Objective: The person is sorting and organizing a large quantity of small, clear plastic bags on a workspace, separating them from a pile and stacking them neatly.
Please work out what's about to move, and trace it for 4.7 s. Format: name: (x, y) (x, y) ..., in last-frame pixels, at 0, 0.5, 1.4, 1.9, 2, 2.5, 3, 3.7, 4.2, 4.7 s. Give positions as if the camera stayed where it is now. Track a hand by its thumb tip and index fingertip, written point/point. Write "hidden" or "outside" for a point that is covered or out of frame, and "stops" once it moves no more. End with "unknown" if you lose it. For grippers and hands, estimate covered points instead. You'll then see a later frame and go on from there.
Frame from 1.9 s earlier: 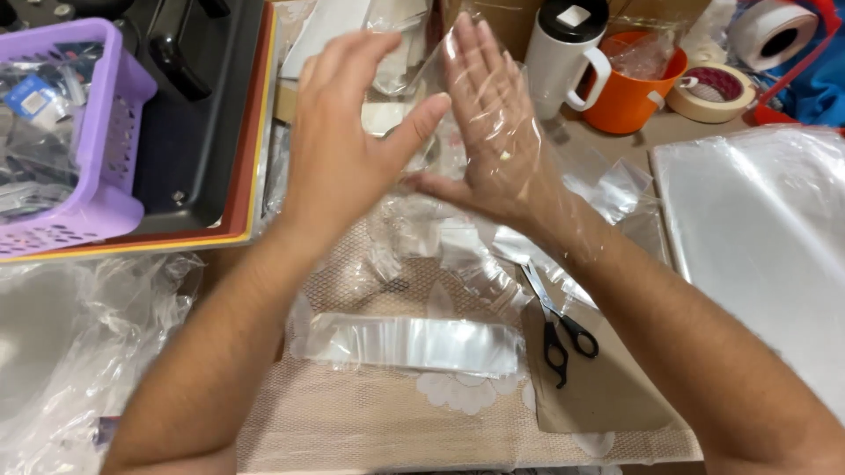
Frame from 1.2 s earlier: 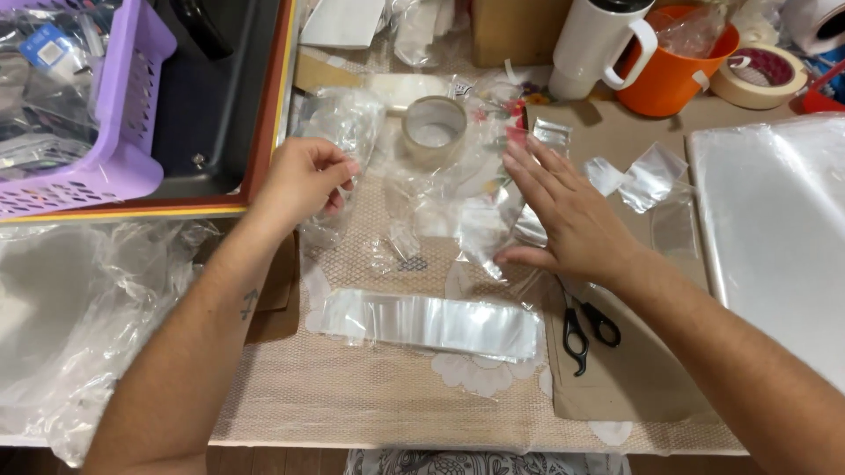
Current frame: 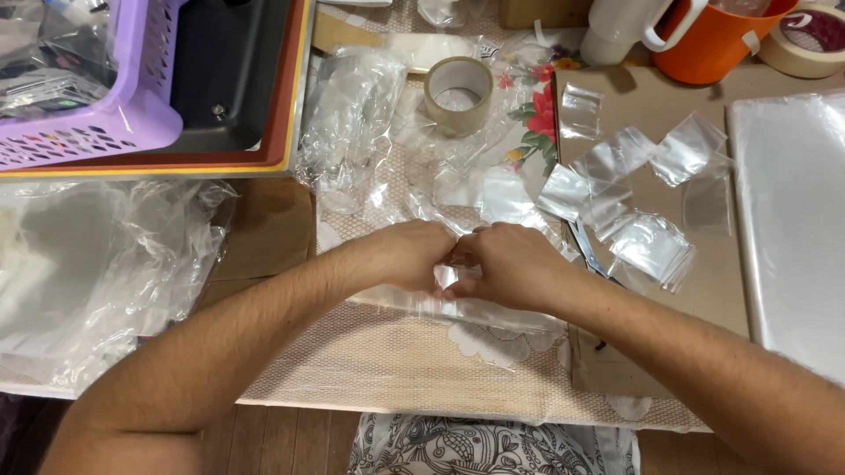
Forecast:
stack of narrow clear plastic bags: (449, 285) (451, 289) (452, 299) (453, 304) (453, 302) (451, 308) (448, 304) (450, 304) (440, 303) (472, 197)
left hand: (444, 301)/(440, 275) (431, 292)/(435, 278) (425, 299)/(438, 273) (425, 301)/(436, 277) (424, 302)/(436, 277) (417, 301)/(431, 283) (417, 293)/(435, 283) (416, 316)/(435, 283) (415, 317)/(435, 298) (472, 271)/(444, 222)
right hand: (445, 296)/(452, 264) (459, 299)/(466, 271) (465, 311)/(471, 271) (490, 226)/(485, 188) (475, 258)/(476, 222) (452, 291)/(458, 256) (445, 357)/(445, 251) (444, 360)/(454, 264) (448, 324)/(457, 308) (483, 178)/(472, 157)

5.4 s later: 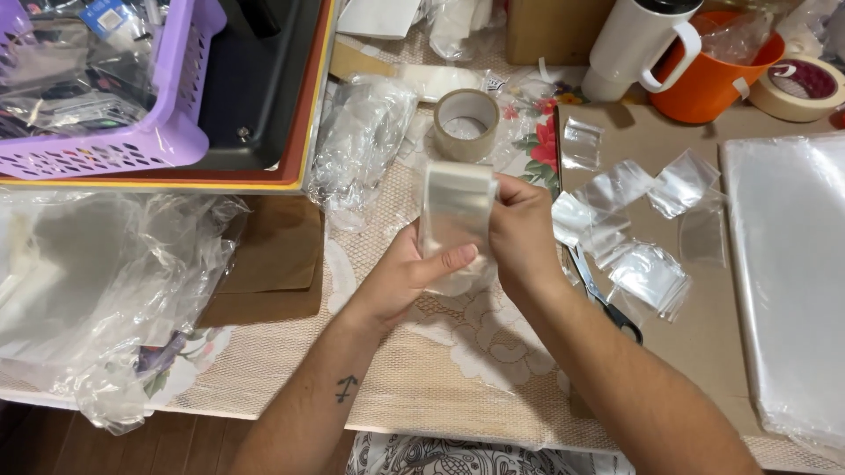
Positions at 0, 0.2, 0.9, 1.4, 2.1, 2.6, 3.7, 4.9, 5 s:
stack of narrow clear plastic bags: (457, 222) (459, 224) (479, 226) (507, 226) (510, 212) (501, 241) (532, 279) (527, 275) (525, 275)
left hand: (477, 261)/(473, 225) (463, 241)/(455, 218) (466, 249)/(462, 218) (483, 246)/(472, 248) (492, 222)/(491, 184) (466, 212)/(509, 192) (522, 267)/(516, 211) (505, 260)/(523, 192) (496, 259)/(526, 207)
right hand: (456, 194)/(457, 188) (461, 189)/(459, 187) (495, 199)/(477, 199) (525, 197)/(500, 193) (509, 207)/(501, 202) (502, 237)/(484, 239) (546, 276)/(510, 275) (537, 271)/(510, 270) (534, 274)/(504, 270)

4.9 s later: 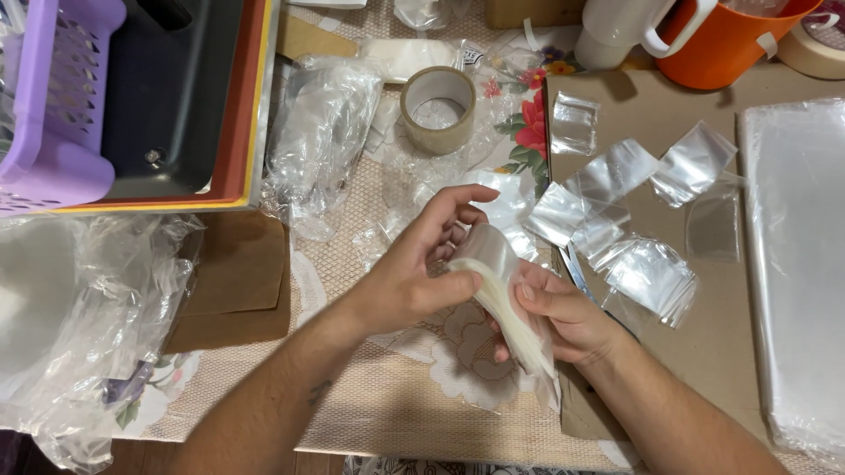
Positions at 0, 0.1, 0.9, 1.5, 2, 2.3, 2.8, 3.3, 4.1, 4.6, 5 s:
stack of narrow clear plastic bags: (502, 293) (499, 295) (480, 272) (467, 258) (456, 240) (454, 243) (458, 248) (450, 241) (451, 247) (452, 246) (447, 240)
left hand: (470, 286)/(493, 199) (458, 287)/(494, 220) (428, 299)/(463, 263) (453, 208)/(468, 189) (412, 162)/(453, 168) (405, 171)/(439, 185) (437, 182)/(437, 200) (409, 175)/(404, 180) (407, 179)/(427, 187) (410, 185)/(426, 184) (431, 206)/(407, 147)
right hand: (516, 283)/(487, 281) (512, 288)/(480, 282) (500, 277)/(486, 253) (513, 247)/(480, 256) (493, 279)/(477, 285) (456, 312)/(510, 222) (463, 281)/(493, 225) (487, 274)/(490, 266) (476, 294)/(481, 283) (485, 343)/(493, 282) (534, 246)/(492, 264)

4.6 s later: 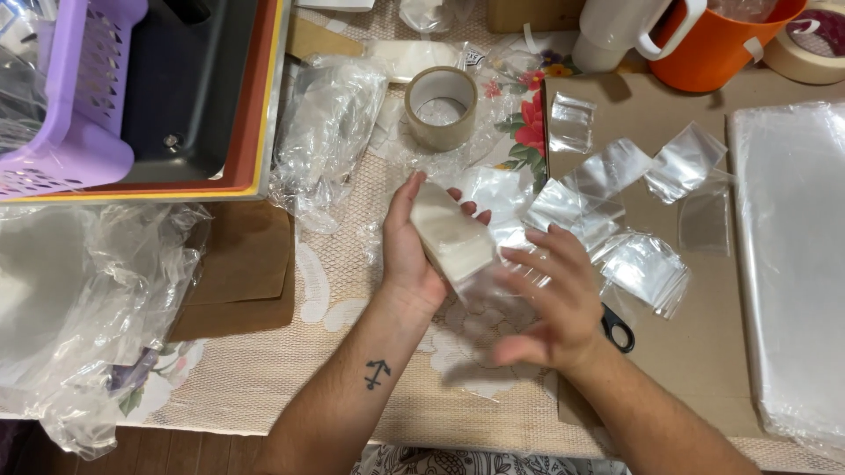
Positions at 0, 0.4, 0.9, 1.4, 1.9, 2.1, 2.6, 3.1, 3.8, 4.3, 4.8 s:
stack of narrow clear plastic bags: (453, 239) (449, 230) (470, 239) (499, 237) (507, 275) (507, 278) (504, 280) (494, 267) (501, 272) (494, 269) (495, 276)
left hand: (414, 178)/(429, 179) (435, 194)/(413, 141) (462, 198)/(495, 188) (463, 191)/(473, 161) (487, 235)/(489, 191) (483, 255)/(479, 191) (482, 259)/(486, 182) (481, 257)/(490, 170) (489, 252)/(522, 210) (468, 253)/(503, 196) (477, 262)/(500, 220)
right hand: (484, 327)/(493, 269) (532, 237)/(492, 256) (485, 221)/(470, 233) (500, 219)/(480, 220) (515, 243)/(488, 285) (515, 237)/(488, 292) (512, 246)/(484, 285) (516, 254)/(479, 253) (512, 257)/(487, 260) (508, 250)/(484, 252) (525, 243)/(474, 247)

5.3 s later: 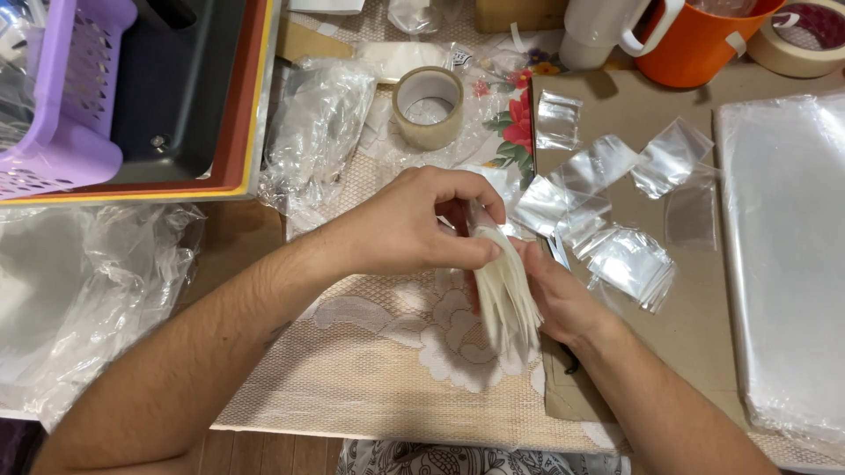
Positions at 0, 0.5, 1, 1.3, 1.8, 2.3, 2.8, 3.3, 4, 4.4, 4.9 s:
stack of narrow clear plastic bags: (503, 284) (501, 281) (502, 277) (500, 275) (485, 289) (471, 256) (490, 256) (486, 252) (497, 236) (494, 234) (501, 247)
left hand: (487, 253)/(497, 224) (489, 254)/(499, 227) (477, 281)/(519, 216) (462, 281)/(496, 233) (454, 292)/(455, 242) (449, 276)/(471, 228) (450, 256)/(451, 259) (466, 261)/(444, 235) (474, 263)/(440, 229) (484, 269)/(443, 232) (464, 283)/(461, 226)
right hand: (530, 247)/(472, 250) (507, 293)/(478, 216) (514, 280)/(483, 265) (510, 280)/(485, 260) (486, 302)/(475, 283) (440, 359)/(484, 176) (431, 284)/(481, 201) (423, 272)/(482, 177) (463, 241)/(464, 203) (469, 234)/(453, 217) (485, 235)/(480, 210)

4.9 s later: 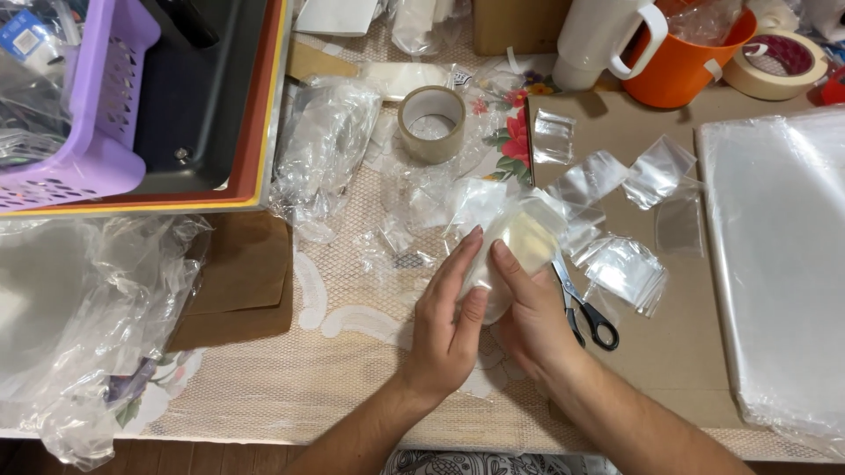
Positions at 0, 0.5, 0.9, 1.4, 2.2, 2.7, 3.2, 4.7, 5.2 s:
stack of narrow clear plastic bags: (512, 256) (507, 252) (505, 239) (506, 243) (493, 283) (491, 284) (489, 287) (484, 288) (471, 298)
small clear plastic piece: hidden hidden hidden hidden (507, 231) (504, 227) (500, 205) (513, 179) (487, 203)
left hand: (480, 289)/(474, 236) (469, 282)/(459, 236) (472, 284)/(456, 251) (469, 277)/(460, 248) (508, 219)/(515, 207) (504, 214)/(512, 205) (505, 179)/(506, 175) (499, 171)/(503, 151) (424, 209)/(433, 205)
right hand: (497, 245)/(489, 222) (489, 246)/(475, 251) (484, 250)/(472, 232) (461, 264)/(458, 237) (471, 273)/(456, 273) (467, 277)/(462, 274) (466, 289)/(456, 280) (475, 303)/(468, 273) (457, 305)/(460, 295)

